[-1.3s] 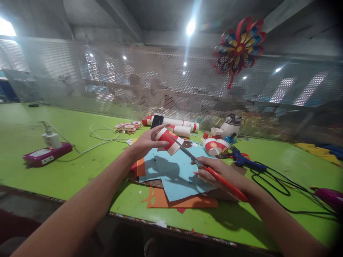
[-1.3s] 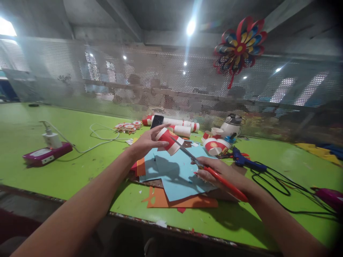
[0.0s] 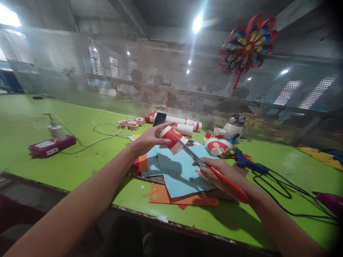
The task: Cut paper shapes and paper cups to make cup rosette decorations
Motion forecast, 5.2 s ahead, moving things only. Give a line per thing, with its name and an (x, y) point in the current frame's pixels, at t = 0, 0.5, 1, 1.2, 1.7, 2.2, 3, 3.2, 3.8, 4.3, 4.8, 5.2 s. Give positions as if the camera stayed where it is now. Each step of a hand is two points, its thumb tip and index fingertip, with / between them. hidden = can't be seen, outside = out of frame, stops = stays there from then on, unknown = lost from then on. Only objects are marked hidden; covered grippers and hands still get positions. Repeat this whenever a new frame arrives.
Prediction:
red and yellow scissors: (208, 168) (208, 168) (207, 167) (207, 167) (208, 167) (211, 168) (212, 165) (211, 163) (204, 163) (202, 162) (202, 162) (206, 159)
red and white paper cup (base part): (173, 139) (173, 140) (175, 143) (175, 142) (175, 142) (176, 143) (173, 138) (172, 138) (174, 135) (178, 132) (180, 129) (181, 127)
left hand: (171, 143)/(175, 123) (171, 144)/(176, 124) (174, 147)/(178, 125) (174, 147)/(178, 126) (171, 144)/(176, 127) (172, 145)/(177, 130) (167, 141)/(171, 128) (169, 141)/(172, 127) (173, 140)/(172, 129) (175, 142)/(174, 126) (176, 135)/(174, 122) (177, 134)/(173, 121)
right hand: (199, 168)/(194, 169) (198, 171)/(195, 172) (199, 168)/(196, 175) (198, 169)/(197, 175) (201, 168)/(196, 172) (204, 172)/(204, 179) (206, 172)/(203, 167) (203, 170)/(203, 160) (197, 166)/(203, 156) (194, 166)/(202, 156) (196, 165)/(201, 153) (209, 161)/(202, 146)

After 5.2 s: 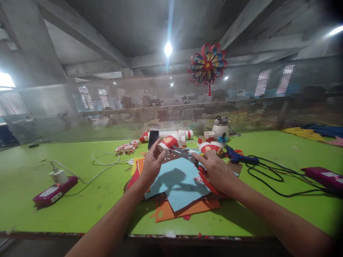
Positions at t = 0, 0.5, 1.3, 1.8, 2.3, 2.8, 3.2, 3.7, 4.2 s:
left hand: (167, 150)/(162, 139) (166, 150)/(164, 140) (167, 150)/(163, 141) (166, 149)/(163, 141) (168, 152)/(162, 140) (168, 151)/(162, 140) (168, 152)/(161, 140) (165, 150)/(168, 146) (167, 151)/(170, 151)
right hand: (202, 166)/(193, 154) (202, 167)/(192, 154) (198, 171)/(189, 164) (198, 172)/(188, 165) (196, 173)/(189, 173) (196, 173)/(193, 177) (193, 174)/(188, 175) (196, 174)/(193, 177) (194, 174)/(191, 176)

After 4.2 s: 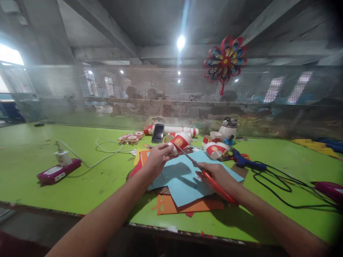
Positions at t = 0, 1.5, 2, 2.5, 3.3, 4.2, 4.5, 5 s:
left hand: (175, 146)/(177, 146) (174, 145)/(174, 143) (176, 145)/(175, 138) (178, 146)/(171, 136) (175, 146)/(175, 139) (175, 147)/(173, 138) (176, 147)/(173, 138) (174, 147)/(175, 146)
right hand: (200, 172)/(196, 174) (199, 173)/(194, 173) (202, 172)/(195, 161) (201, 172)/(194, 163) (198, 172)/(192, 170) (198, 174)/(194, 174) stops

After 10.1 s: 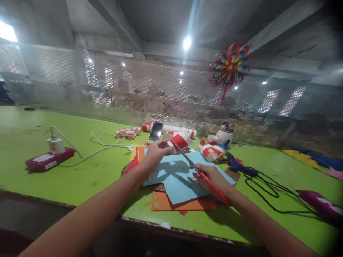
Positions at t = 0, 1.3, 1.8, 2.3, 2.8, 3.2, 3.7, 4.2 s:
red and white paper cup (base part): (178, 142) (178, 143) (177, 142) (178, 142) (172, 144) (173, 144) (169, 147) (169, 151)
left hand: (175, 148)/(172, 142) (176, 148)/(173, 143) (173, 144)/(170, 140) (175, 147)/(175, 142) (175, 147)/(174, 143) (176, 149)/(175, 142) (173, 150)/(173, 144) (166, 149)/(168, 149)
right hand: (196, 175)/(191, 174) (195, 176)/(189, 171) (196, 176)/(190, 173) (195, 175)/(192, 176) (195, 175)/(190, 175) (195, 175)/(191, 175) (194, 173)/(190, 170) (199, 173)/(201, 166)

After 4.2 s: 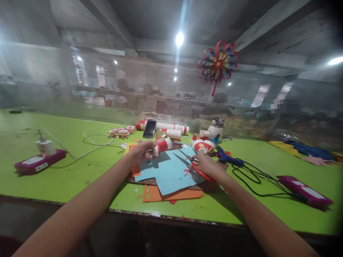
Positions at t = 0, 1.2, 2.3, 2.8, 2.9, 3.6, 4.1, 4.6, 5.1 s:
red and yellow scissors: (193, 162) (192, 165) (192, 165) (192, 165) (192, 165) (192, 165) (190, 164) (192, 147) (186, 160)
red and white paper cup (base part): (160, 147) (161, 151) (165, 157) (166, 159) (166, 158) (164, 147) (162, 142) (154, 135) (158, 137)
red and white paper cup wall piece: hidden (191, 142) (195, 126) (199, 131) stops
left hand: (157, 145)/(159, 146) (162, 147)/(165, 144) (169, 152)/(170, 153) (169, 154)/(171, 154) (169, 154)/(171, 154) (164, 144)/(168, 140) (163, 143)/(165, 135) (159, 138)/(154, 131) (161, 137)/(160, 131)
right hand: (189, 166)/(191, 160) (200, 141)/(199, 147) (199, 120)/(198, 120) unknown

